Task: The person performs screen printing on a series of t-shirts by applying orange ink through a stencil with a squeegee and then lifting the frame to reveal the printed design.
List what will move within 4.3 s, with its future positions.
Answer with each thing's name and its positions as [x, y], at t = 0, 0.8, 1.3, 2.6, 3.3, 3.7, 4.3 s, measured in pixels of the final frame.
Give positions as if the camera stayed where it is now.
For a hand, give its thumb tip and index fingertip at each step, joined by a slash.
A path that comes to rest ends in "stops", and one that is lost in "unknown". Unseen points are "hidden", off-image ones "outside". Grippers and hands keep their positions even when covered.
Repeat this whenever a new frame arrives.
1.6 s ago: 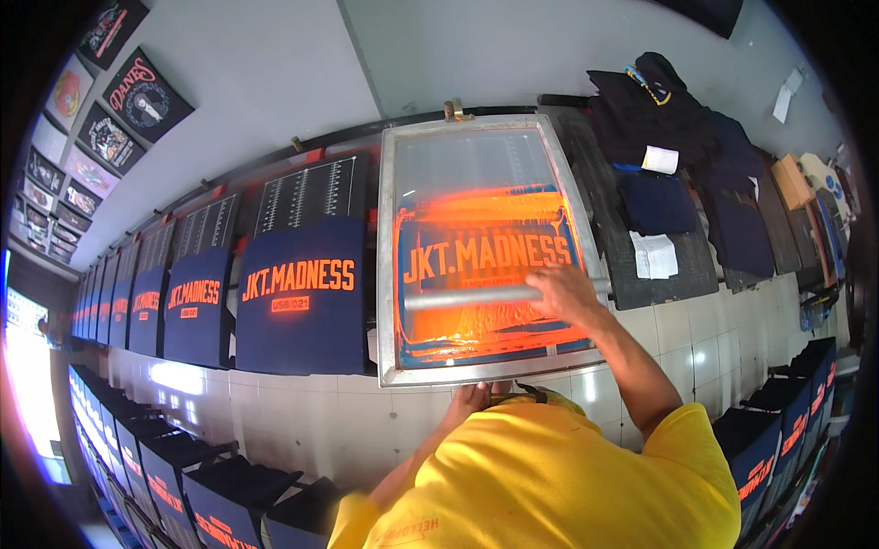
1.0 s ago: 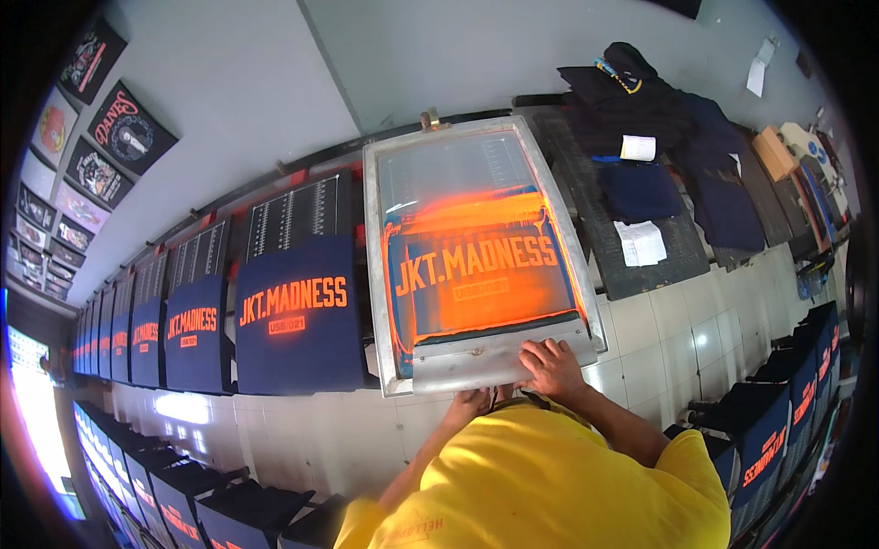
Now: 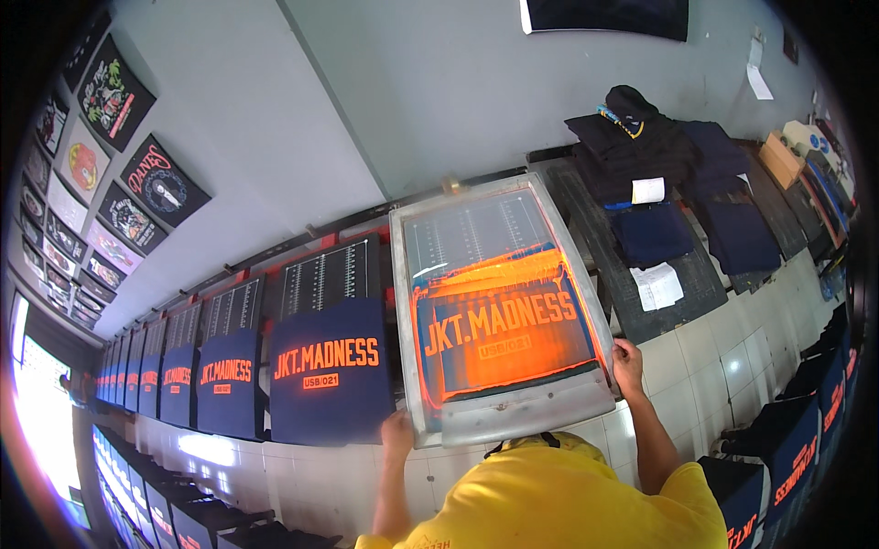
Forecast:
metal-handled squeegee: [526, 408] [526, 408] [522, 390] [521, 401] [503, 294] [499, 349] [508, 410]
left hand: [405, 417]/[408, 411] [412, 422]/[404, 410] [450, 413]/[456, 399] [450, 416]/[458, 399] [434, 319]/[439, 306] [423, 373]/[428, 358] [434, 429]/[441, 415]
right hand: [613, 349]/[613, 343] [607, 370]/[610, 350] [597, 381]/[594, 365] [604, 382]/[598, 370] [568, 276]/[567, 268] [576, 332]/[574, 321] [589, 395]/[584, 386]

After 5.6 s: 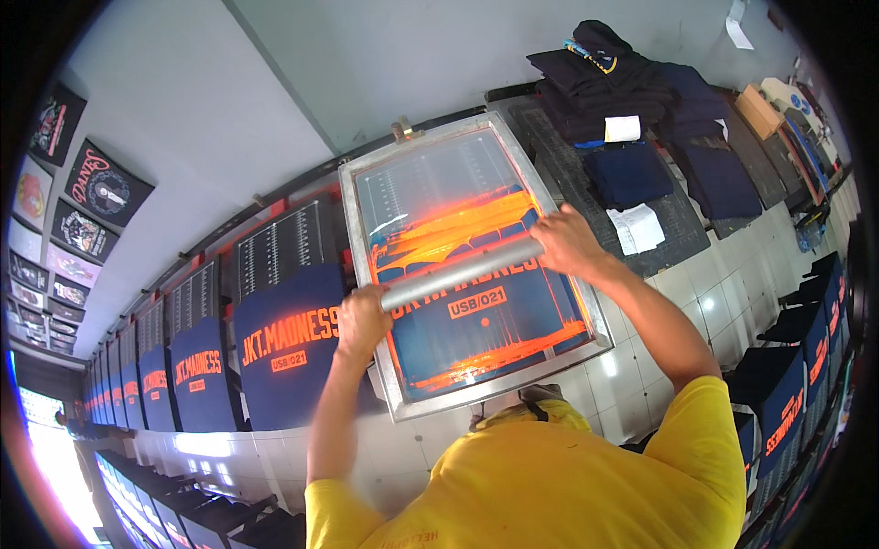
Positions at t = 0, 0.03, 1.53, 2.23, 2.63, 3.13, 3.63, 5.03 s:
aluminium screen printing frame with stencil: [467, 258] [467, 258] [461, 257] [459, 256] [416, 265] [295, 412] [301, 420] [762, 299]
metal-handled squeegee: [460, 273] [463, 284] [494, 371] [494, 369] [458, 396] [378, 500] [385, 507] [738, 383]
left hand: [378, 306]/[383, 290] [381, 316]/[386, 298] [383, 373]/[378, 368] [374, 368]/[381, 371] [328, 406]/[338, 411] [290, 539]/[302, 535] [299, 546]/[315, 543] [723, 247]/[716, 254]
right hand: [546, 251]/[544, 240] [549, 261]/[547, 250] [595, 297]/[596, 290] [595, 290]/[593, 302] [569, 304]/[564, 304] [420, 393]/[426, 400] [420, 398]/[428, 403] [759, 441]/[752, 435]

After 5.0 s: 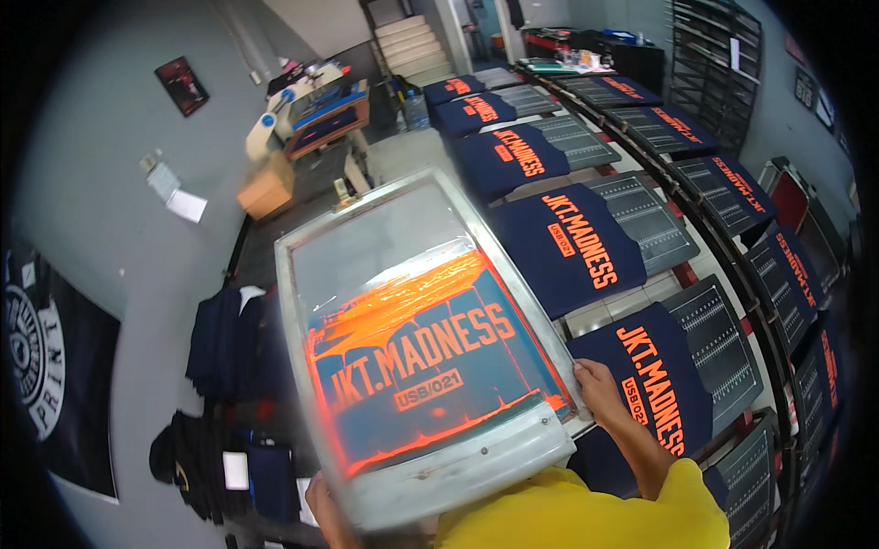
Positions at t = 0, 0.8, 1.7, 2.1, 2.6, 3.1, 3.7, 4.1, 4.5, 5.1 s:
aluminium screen printing frame with stencil: [412, 336] [488, 178] [443, 100] [438, 86] [434, 74] [437, 72] [459, 66] [476, 55] [490, 48] [524, 42]
metal-handled squeegee: [460, 464] [474, 267] [434, 141] [426, 117] [424, 99] [416, 93] [434, 84] [452, 69] [465, 60] [497, 52]
left hand: [315, 477]/[326, 475] [394, 226]/[398, 231] [389, 126]/[392, 132] [392, 103]/[393, 109] [394, 90]/[393, 95] [397, 86]/[396, 91] [421, 75]/[422, 78] [442, 63]/[444, 66] [465, 50]/[467, 54] [504, 40]/[506, 44]
right hand: [575, 367]/[568, 368] [601, 261]/[594, 270] [512, 131]/[507, 135] [492, 110]/[487, 112] [481, 90]/[479, 93] [456, 88]/[453, 92] [462, 83]/[464, 87] [477, 69]/[477, 72] [482, 63]/[482, 66] [501, 59]/[503, 63]

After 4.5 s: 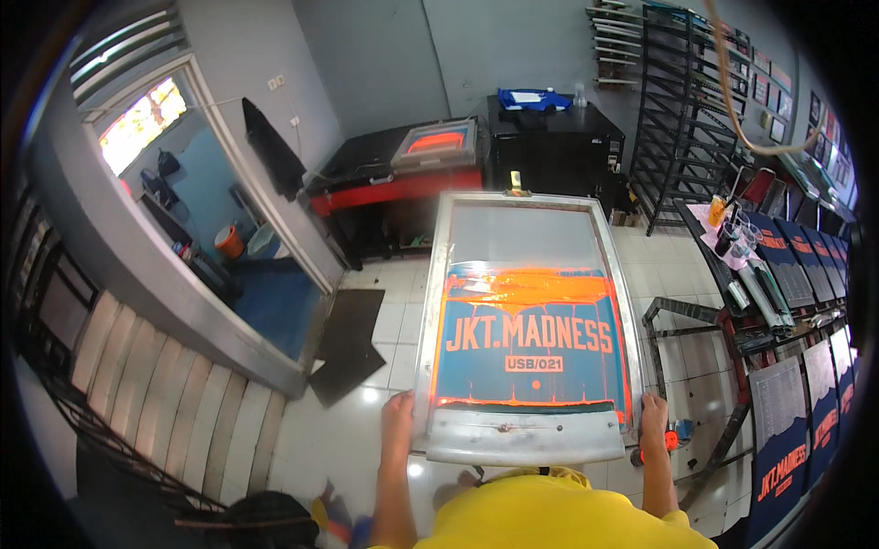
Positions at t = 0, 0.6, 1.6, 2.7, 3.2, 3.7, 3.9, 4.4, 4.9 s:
aluminium screen printing frame with stencil: [529, 318] [551, 220] [604, 149] [701, 156] [718, 166] [746, 186] [755, 195] [773, 223] [769, 246]
metal-handled squeegee: [526, 434] [518, 308] [557, 179] [661, 160] [681, 164] [707, 174] [717, 179] [739, 196] [740, 213]
left hand: [409, 393]/[418, 395] [444, 244]/[449, 252] [526, 140]/[526, 147] [653, 133]/[651, 142] [674, 142]/[673, 149] [708, 152]/[706, 157] [722, 161]/[720, 166] [756, 194]/[752, 196] [766, 220]/[762, 224]
right hand: [649, 394]/[641, 401] [641, 332]/[641, 336] [631, 217]/[630, 220] [704, 199]/[702, 201] [714, 198]/[713, 202] [727, 207]/[727, 210] [734, 209]/[734, 213] [736, 218]/[736, 222] [720, 231]/[717, 233]

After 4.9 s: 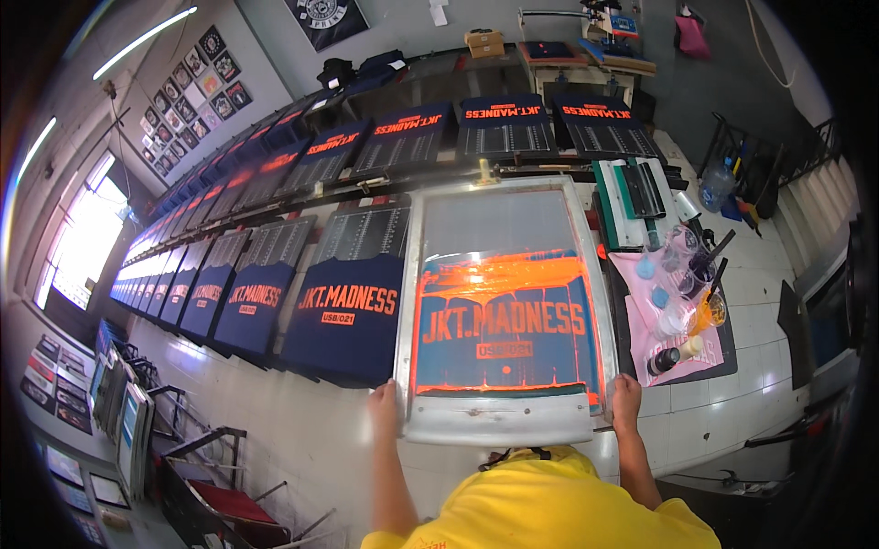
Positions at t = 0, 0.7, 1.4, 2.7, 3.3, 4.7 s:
aluminium screen printing frame with stencil: [503, 302] [511, 290] [513, 284] [516, 287] [515, 288] [509, 290]
metal-handled squeegee: [500, 417] [498, 393] [502, 381] stops
left hand: [388, 381]/[394, 388] [399, 349]/[406, 361] [406, 344]/[410, 360] [412, 351]/[413, 356] [421, 349]/[422, 353] [409, 352]/[412, 362]
right hand: [618, 378]/[613, 385] [615, 368]/[612, 378] [617, 357]/[612, 367] [616, 359]/[613, 368] [627, 357]/[624, 361] [619, 365]/[620, 364]

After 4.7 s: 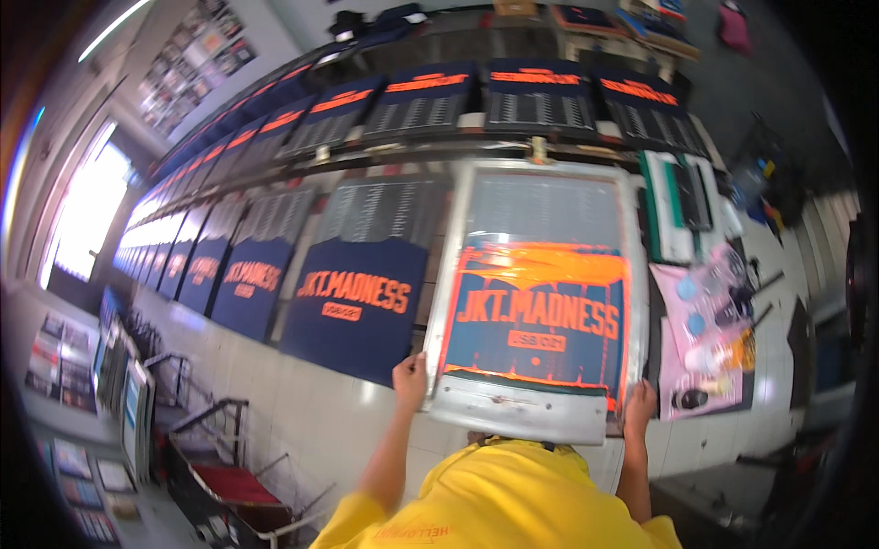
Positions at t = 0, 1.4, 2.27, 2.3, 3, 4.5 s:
metal-handled squeegee: [519, 408] [519, 408] [526, 391] [525, 393] [548, 296] [550, 272]
left hand: [422, 353]/[424, 362] [422, 348]/[423, 355] [506, 432]/[513, 439] [509, 430]/[517, 438] stops
right hand: [641, 385]/[641, 381] [642, 382]/[645, 370] [553, 412]/[552, 394] [553, 412]/[551, 395] [573, 308]/[570, 294] [573, 287]/[573, 274]

